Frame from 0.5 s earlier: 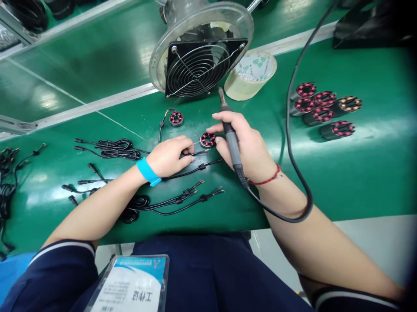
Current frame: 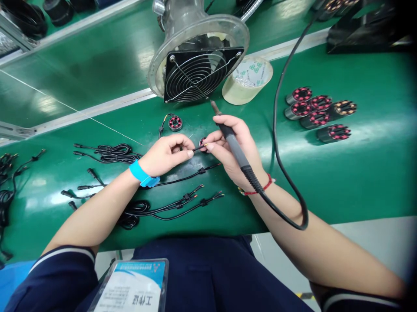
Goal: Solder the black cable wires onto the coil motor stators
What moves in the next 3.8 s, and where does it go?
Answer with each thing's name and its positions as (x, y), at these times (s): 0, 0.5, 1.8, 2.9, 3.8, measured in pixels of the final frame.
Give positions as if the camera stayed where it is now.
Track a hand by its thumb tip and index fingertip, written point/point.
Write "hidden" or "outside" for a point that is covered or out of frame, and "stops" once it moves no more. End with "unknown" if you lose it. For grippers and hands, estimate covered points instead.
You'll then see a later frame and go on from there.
soldering iron: (234, 146) (228, 149) (271, 150) (253, 153) (212, 146)
left hand: (194, 152)/(192, 153) (199, 151)/(194, 168) (189, 141)/(190, 147) stops
right hand: (205, 145)/(214, 121) (199, 153)/(208, 126) (230, 139)/(227, 142) (217, 139)/(218, 119) (202, 144)/(197, 126)

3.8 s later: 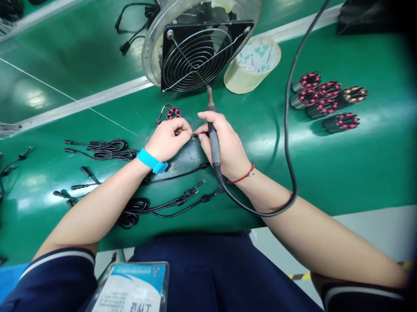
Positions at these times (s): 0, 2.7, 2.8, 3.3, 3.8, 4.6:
soldering iron: (214, 139) (242, 120) (255, 123) hidden outside (226, 138)
bundled black cable: (112, 155) (126, 149) (126, 149) hidden hidden (94, 170)
bunch of copper coil stators: hidden outside outside (277, 93) (275, 110) (275, 110)
left hand: (187, 135)/(189, 138) outside/(128, 2) unknown
right hand: (202, 137)/(197, 118) (237, 105)/(231, 80) (246, 101)/(245, 72) unknown

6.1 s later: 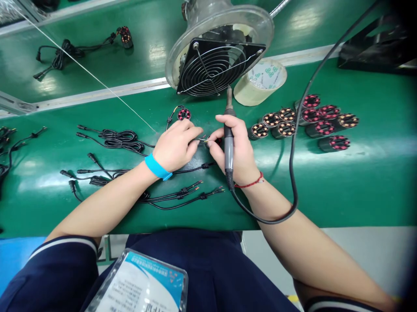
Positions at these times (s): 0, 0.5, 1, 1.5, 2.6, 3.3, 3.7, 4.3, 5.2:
soldering iron: (229, 141) (227, 144) (227, 141) (279, 146) (268, 152) (261, 147) (227, 143) (222, 146) (231, 143)
bundled black cable: (123, 145) (125, 145) (132, 146) (142, 146) (151, 147) (150, 146) (145, 146) (135, 145) (137, 145)
left hand: (195, 140)/(200, 137) (198, 142)/(201, 147) (195, 141)/(197, 146) (193, 143)/(195, 148) (197, 139)/(194, 147) (194, 140)/(195, 146) (195, 140)/(195, 147) (194, 140)/(196, 145) (199, 141)/(202, 146)
right hand: (209, 143)/(215, 119) (207, 145)/(213, 119) (208, 141)/(208, 121) (236, 135)/(234, 120) (245, 142)/(237, 145) (221, 142)/(228, 113) (209, 144)/(207, 124) (208, 147)/(203, 129) (209, 145)/(210, 123)

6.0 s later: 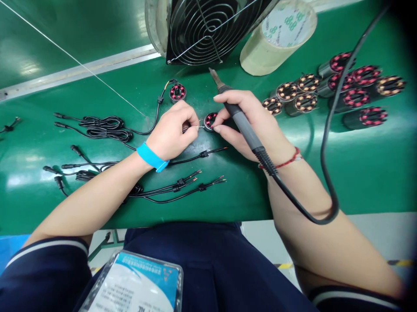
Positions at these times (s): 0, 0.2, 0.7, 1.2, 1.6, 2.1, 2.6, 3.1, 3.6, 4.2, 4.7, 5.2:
soldering iron: (242, 124) (236, 125) (255, 128) (293, 126) (284, 128) (288, 122) (264, 134) (226, 124) (218, 133) (214, 130) (229, 123) (257, 135)
red coil stator: (211, 122) (208, 122) (209, 120) (209, 120) (209, 120) (209, 120) (208, 120) (206, 119) (205, 129) (205, 128) (190, 121) (178, 107)
bundled black cable: (108, 133) (108, 134) (111, 134) (115, 133) (114, 134) (114, 134) (114, 133) (109, 133) (107, 133) (106, 133) (87, 135) (77, 144)
left hand: (190, 129)/(193, 132) (189, 127)/(192, 131) (190, 126)/(189, 130) (195, 123)/(189, 130) (193, 125)/(189, 130) (193, 124)/(189, 130) (191, 124)/(190, 129) (187, 130)/(193, 120) (188, 121)/(184, 125) (194, 122)/(191, 130) (176, 114)/(176, 122) (185, 115)/(172, 101)
right hand: (209, 131)/(211, 104) (205, 127)/(206, 104) (227, 117)/(224, 91) (258, 113)/(249, 124) (250, 115)/(245, 123) (259, 110)/(250, 109) (224, 115)/(221, 87) (210, 125)/(201, 101) (203, 136)/(196, 108) (203, 130)/(193, 111) (213, 120)/(210, 94) (229, 120)/(228, 94)

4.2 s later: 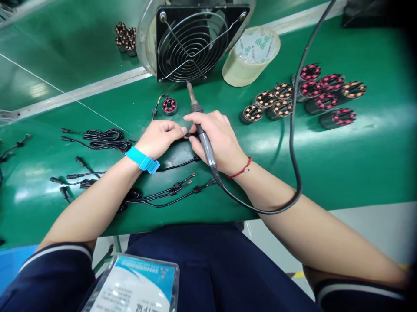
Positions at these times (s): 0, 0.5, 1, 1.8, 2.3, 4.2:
soldering iron: (203, 137) (215, 130) (237, 140) hidden hidden (259, 113)
red coil stator: (197, 135) (182, 130) (170, 118) (103, 106) (15, 89) (15, 89)
red coil stator with black cable: (169, 106) (169, 106) (162, 107) (94, 92) outside outside
bundled black cable: (108, 145) (108, 146) (110, 150) (127, 114) (128, 113) (42, 37)
left hand: (186, 131)/(184, 138) (169, 125)/(170, 131) (178, 125)/(166, 113) (163, 51)/(163, 42) (126, 122)/(114, 107) unknown
right hand: (194, 138)/(184, 121) (201, 128)/(196, 107) (213, 128)/(210, 107) unknown

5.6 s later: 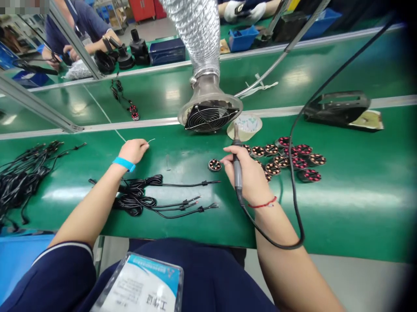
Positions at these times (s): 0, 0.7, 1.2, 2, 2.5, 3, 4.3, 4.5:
soldering iron: (237, 167) (217, 174) (222, 171) (218, 173) (224, 170) (226, 168) (221, 170) (215, 169)
copper coil stator: (214, 165) (208, 169) (206, 170) (206, 172) (208, 168) (210, 166) (208, 168) (206, 167)
thin silver solder wire: (121, 136) (151, 144) (160, 146) (151, 146) (151, 145) (153, 145) (167, 143) (163, 145)
left hand: (148, 146)/(148, 151) (193, 167)/(196, 166) (197, 168)/(202, 167) (193, 165)/(192, 169) (201, 168)/(198, 171) (203, 173)/(201, 163) (202, 169)/(200, 172) (199, 166)/(195, 168)
right hand: (226, 161)/(223, 150) (210, 176)/(204, 159) (202, 180)/(209, 159) (205, 178)/(205, 160) (202, 177)/(211, 156) (203, 175)/(214, 153) (199, 175)/(206, 156) (198, 170)/(206, 155)

